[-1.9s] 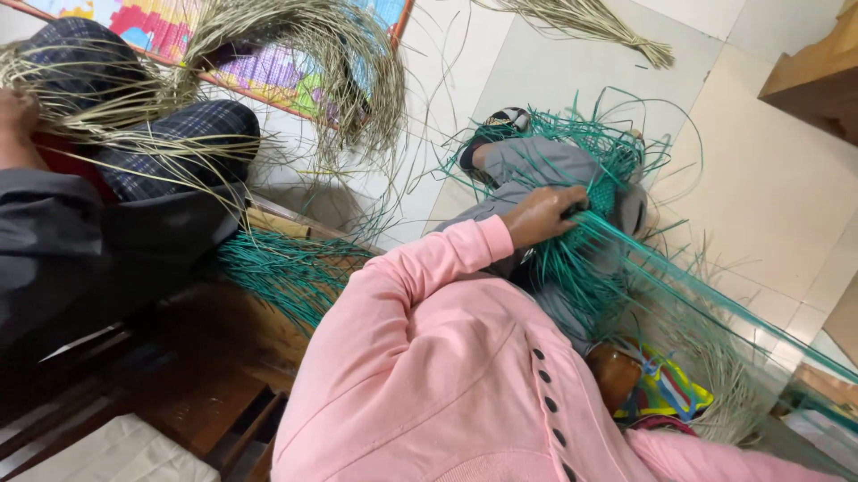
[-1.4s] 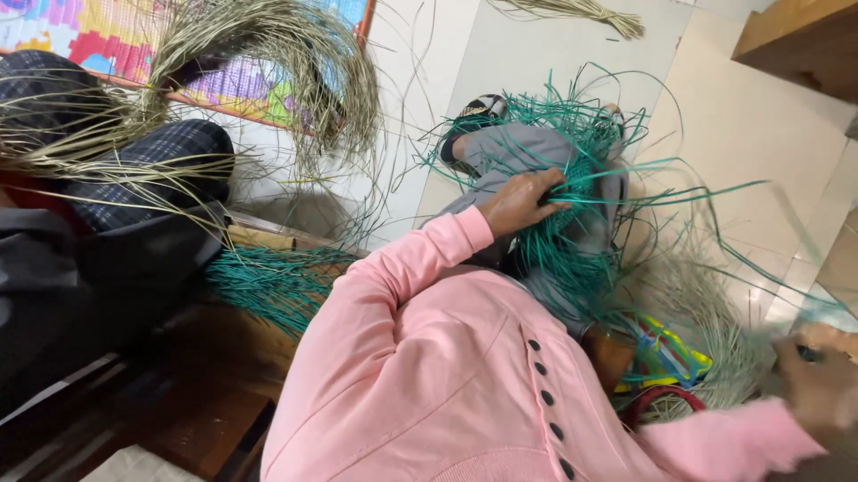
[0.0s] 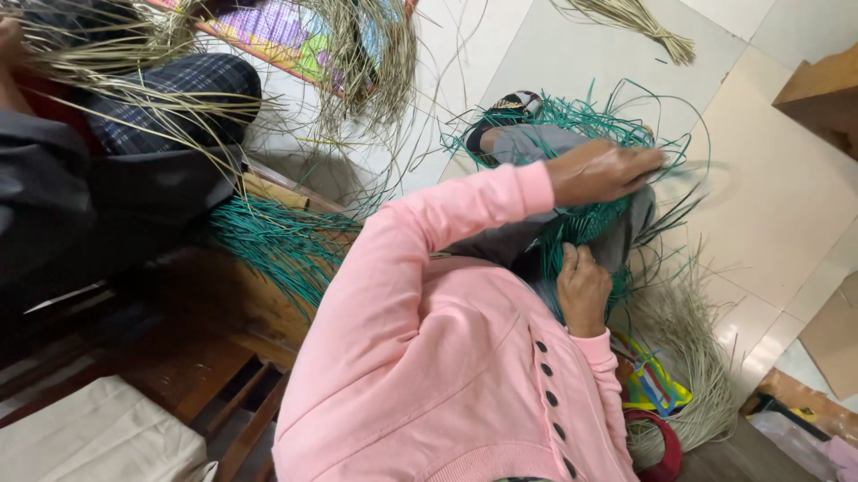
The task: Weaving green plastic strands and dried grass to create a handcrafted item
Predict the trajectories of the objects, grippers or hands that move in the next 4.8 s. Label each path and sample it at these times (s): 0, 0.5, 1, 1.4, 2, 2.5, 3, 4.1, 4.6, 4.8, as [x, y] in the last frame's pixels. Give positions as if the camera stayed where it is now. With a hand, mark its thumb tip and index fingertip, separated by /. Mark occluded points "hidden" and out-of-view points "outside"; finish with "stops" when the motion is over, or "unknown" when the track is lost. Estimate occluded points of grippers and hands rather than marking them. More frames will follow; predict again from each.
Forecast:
green woven piece with loose plastic strands: [595, 218] [598, 223] [608, 216] [606, 213] [618, 221] [622, 222] [628, 224] [626, 219] [631, 219] [636, 217]
left hand: [639, 180]/[671, 151] [675, 118]/[621, 91] [590, 233]/[577, 226] [590, 233]/[581, 232] [601, 237]/[588, 230] [597, 236]/[588, 230] [578, 230]/[561, 227] [580, 230]/[576, 233] [587, 237]/[583, 239] [574, 229]/[569, 233]
right hand: [565, 246]/[572, 264] [572, 255]/[576, 272] [583, 252]/[574, 285] [602, 233]/[619, 229] [596, 249]/[599, 268] [542, 249]/[541, 246] [540, 244]/[540, 240] [582, 245]/[590, 258] [602, 240]/[598, 246] [637, 248]/[606, 261]

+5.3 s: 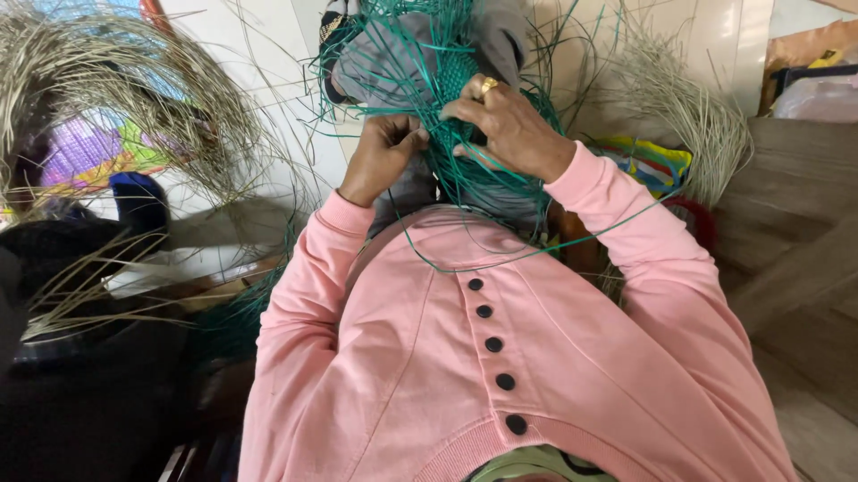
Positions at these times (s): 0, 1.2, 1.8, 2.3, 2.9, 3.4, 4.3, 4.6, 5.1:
left hand: [421, 136]/[422, 145] [423, 135]/[422, 145] [411, 129]/[419, 139] [419, 139]/[418, 135] [417, 134]/[419, 137] [425, 137]/[426, 124] [423, 134]/[421, 139] [421, 137]/[427, 128] [423, 149]/[430, 124]
right hand: [459, 149]/[446, 114] [439, 128]/[430, 117] [435, 131]/[429, 120] [433, 126]/[433, 121] [439, 147]/[428, 144] [424, 120]/[432, 108] [438, 130]/[434, 124] [450, 133]/[434, 129] [446, 123]/[436, 114]

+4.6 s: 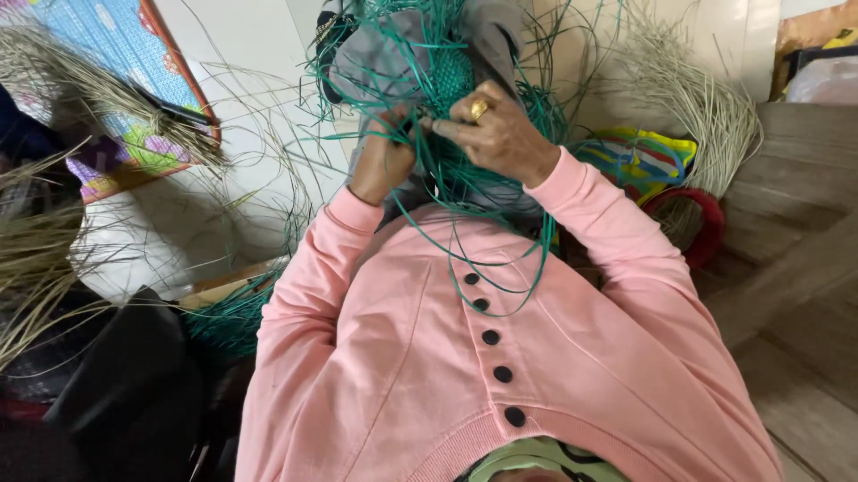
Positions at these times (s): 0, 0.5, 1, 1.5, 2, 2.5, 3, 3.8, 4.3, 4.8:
green woven piece with loose plastic strands: [448, 75] [442, 65] [442, 70] [439, 62] [438, 67] [435, 69] [436, 80] [429, 76] [430, 77] [441, 81]
left hand: [420, 133]/[427, 123] [423, 145]/[428, 119] [423, 122]/[421, 122] [419, 126]/[423, 118] [427, 123]/[424, 103] [429, 130]/[428, 124] [424, 107]/[416, 115] [431, 116]/[413, 127] [427, 112]/[409, 119] [436, 105]/[425, 123]
right hand: [449, 128]/[433, 124] [444, 118]/[434, 109] [440, 114]/[438, 116] [436, 112]/[434, 102] [432, 94]/[430, 91] [447, 102]/[447, 98] [450, 158]/[458, 153] [437, 130]/[428, 98] unknown

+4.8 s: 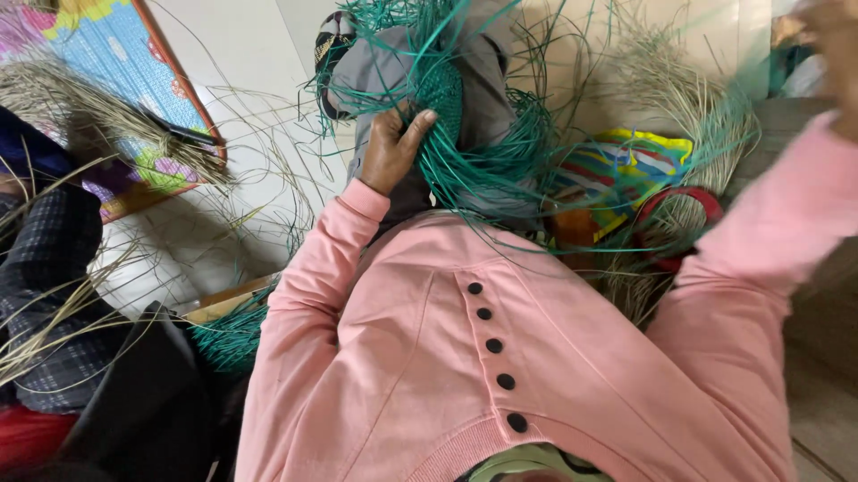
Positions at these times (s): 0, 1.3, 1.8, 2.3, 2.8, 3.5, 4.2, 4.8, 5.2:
green woven piece with loose plastic strands: [437, 91] [431, 98] [433, 102] [439, 88] [437, 84] [446, 96] [459, 84] [448, 99] [445, 102]
right hand: [778, 44]/[769, 24] [430, 183]/[458, 187] [427, 178]/[451, 185] [433, 132]/[438, 102] [426, 136]/[426, 115] [358, 176]/[366, 182] [431, 129]/[450, 127] [437, 148]/[463, 170] [443, 154]/[458, 172]

